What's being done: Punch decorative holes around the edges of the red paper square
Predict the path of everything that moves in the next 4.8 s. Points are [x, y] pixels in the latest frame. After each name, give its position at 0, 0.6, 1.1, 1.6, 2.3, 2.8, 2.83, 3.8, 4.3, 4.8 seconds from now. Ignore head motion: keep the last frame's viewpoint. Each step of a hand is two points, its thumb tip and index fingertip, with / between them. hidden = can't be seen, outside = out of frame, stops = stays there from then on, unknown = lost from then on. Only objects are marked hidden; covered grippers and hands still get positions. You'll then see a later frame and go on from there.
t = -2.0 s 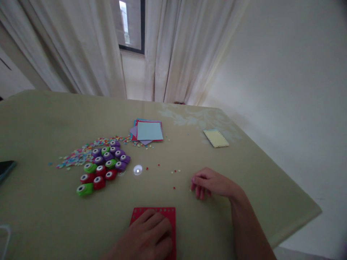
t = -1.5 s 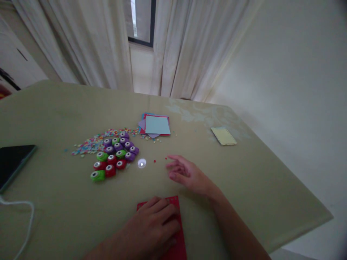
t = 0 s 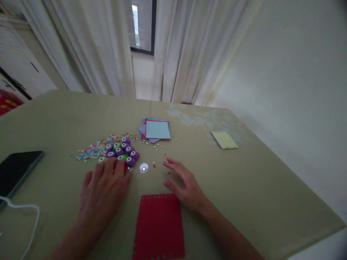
red paper square: [159, 225] [159, 225] [159, 225] [156, 196] [158, 196] [157, 195] [157, 196] [154, 197] stops
red craft punch: [133, 175] [144, 181] [173, 175] [178, 171] [178, 173] [178, 172] [178, 173] [176, 176] [176, 176] [173, 178]
left hand: [128, 172]/[127, 168] [142, 182]/[148, 180] [160, 207]/[161, 190] [155, 202]/[160, 181] [154, 200]/[160, 182] [154, 201]/[161, 181] [155, 202]/[162, 181] [157, 202]/[161, 180] [157, 200]/[161, 178] [158, 205]/[164, 179]
right hand: [164, 182]/[162, 164] [165, 179]/[165, 169] [170, 177]/[167, 169] [178, 166]/[174, 167] [177, 170]/[174, 170] [175, 175]/[174, 170] [175, 175]/[173, 171] [172, 177]/[172, 175] [174, 175]/[173, 176] [171, 179]/[170, 175]

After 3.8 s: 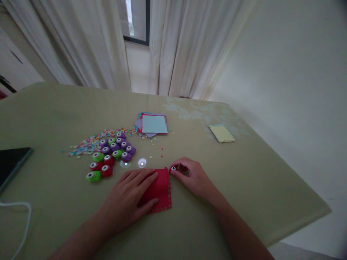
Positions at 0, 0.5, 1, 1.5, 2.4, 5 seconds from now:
left hand: [155, 196]/[159, 174] [154, 194]/[159, 172] [156, 199]/[161, 173] [156, 199]/[161, 174] [156, 198]/[161, 174] [182, 152]/[186, 151]
right hand: [170, 171]/[170, 169] [172, 169]/[171, 170] [169, 173]/[168, 169] [168, 173]/[167, 170] [169, 173]/[167, 170] [167, 163]/[171, 164]

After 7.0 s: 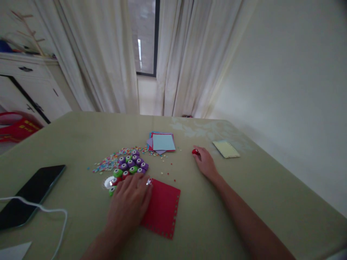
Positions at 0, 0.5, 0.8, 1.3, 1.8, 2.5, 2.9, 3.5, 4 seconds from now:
red paper square: [159, 207] [158, 207] [161, 207] [161, 202] [162, 201] [163, 199] [163, 198] [162, 198] [157, 192]
red craft punch: hidden hidden hidden [177, 177] [179, 177] [179, 174] [179, 174] [178, 181] [178, 184]
left hand: [147, 186]/[148, 178] [132, 194]/[146, 187] [157, 202]/[166, 194] [160, 203]/[160, 182] [161, 206]/[163, 183] [161, 204]/[163, 181] [162, 204]/[163, 181] [154, 201]/[165, 188] [157, 203]/[163, 189]
right hand: [196, 154]/[192, 148] [162, 197]/[162, 189] [163, 201]/[159, 188] [177, 179]/[175, 173] [178, 179]/[177, 175] [177, 176]/[177, 173] [177, 177]/[177, 173] [179, 182]/[175, 178] [180, 186]/[176, 181]

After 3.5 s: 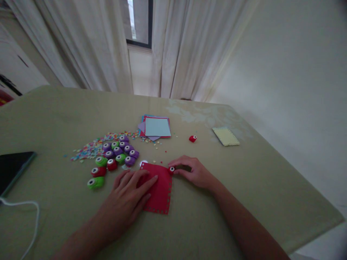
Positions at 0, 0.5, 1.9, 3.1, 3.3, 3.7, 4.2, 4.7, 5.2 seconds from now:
red paper square: [153, 188] [148, 181] [150, 177] stops
red craft punch: [172, 170] [172, 174] [172, 183] [170, 183] [171, 184] [185, 177] [197, 145] [199, 140] [199, 140]
purple craft punch: [130, 161] [130, 161] [130, 161] [130, 161] [130, 161] [130, 161] [130, 161] [132, 169] [160, 191]
left hand: [144, 191]/[157, 178] [147, 193]/[155, 179] [137, 184]/[154, 177] [137, 184]/[154, 176] [137, 184]/[154, 176] [135, 184]/[154, 176] [141, 183]/[152, 175] [130, 171]/[130, 165] [154, 195]/[158, 192]
right hand: [173, 172]/[168, 167] [173, 177]/[169, 171] [172, 189]/[170, 181] [159, 172]/[176, 187] [181, 164]/[188, 181] [184, 178]/[188, 177] [192, 153]/[195, 156] [190, 156]/[190, 150] [154, 204]/[152, 186]

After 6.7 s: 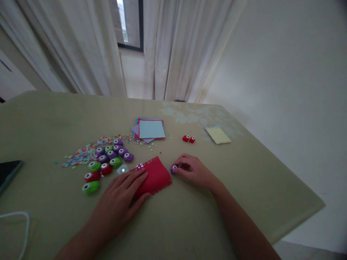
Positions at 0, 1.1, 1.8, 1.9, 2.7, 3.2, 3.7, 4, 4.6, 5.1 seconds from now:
purple craft punch: [175, 169] [171, 169] [171, 169] [171, 169] [168, 174] [168, 175] [167, 178] [167, 178] [173, 173] [185, 152]
left hand: [146, 192]/[148, 173] [146, 191]/[147, 173] [146, 192]/[146, 173] [146, 191]/[146, 173] [146, 191]/[147, 172] [146, 191]/[147, 172] [146, 191]/[148, 172] [147, 191]/[148, 172] [146, 190]/[149, 172] [129, 176]/[133, 165]
right hand: [172, 170]/[172, 169] [170, 171]/[171, 170] [170, 170]/[172, 169] [170, 170]/[172, 169] [168, 176]/[166, 171] [168, 178]/[166, 173] [182, 147]/[192, 166] [166, 157]/[181, 175] [171, 175]/[177, 174] [185, 156]/[183, 153]

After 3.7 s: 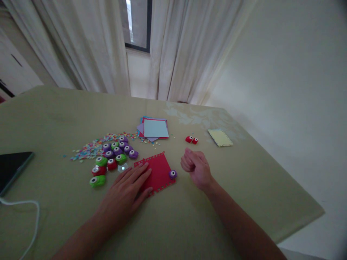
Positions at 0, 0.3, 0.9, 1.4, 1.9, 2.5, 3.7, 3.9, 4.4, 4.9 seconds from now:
purple craft punch: [173, 175] [173, 175] [176, 171] [188, 152] stops
green craft punch: [121, 159] [121, 159] [121, 159] [121, 159] [141, 169] [181, 164] [175, 170] stops
left hand: [150, 187]/[152, 169] [151, 187]/[152, 169] [150, 187]/[152, 170] [135, 172]/[138, 161] [138, 174]/[139, 168] [153, 191]/[152, 171] [153, 191]/[152, 171] [153, 191]/[152, 172] [150, 190]/[153, 170] [150, 189]/[153, 169]
right hand: [189, 146]/[196, 165] [174, 154]/[187, 173] [175, 174]/[180, 173] [188, 155]/[187, 153] [162, 178]/[163, 167] [180, 161]/[178, 162] [174, 166]/[174, 169] [173, 168]/[174, 169] [171, 172]/[170, 168] [170, 172]/[172, 168]

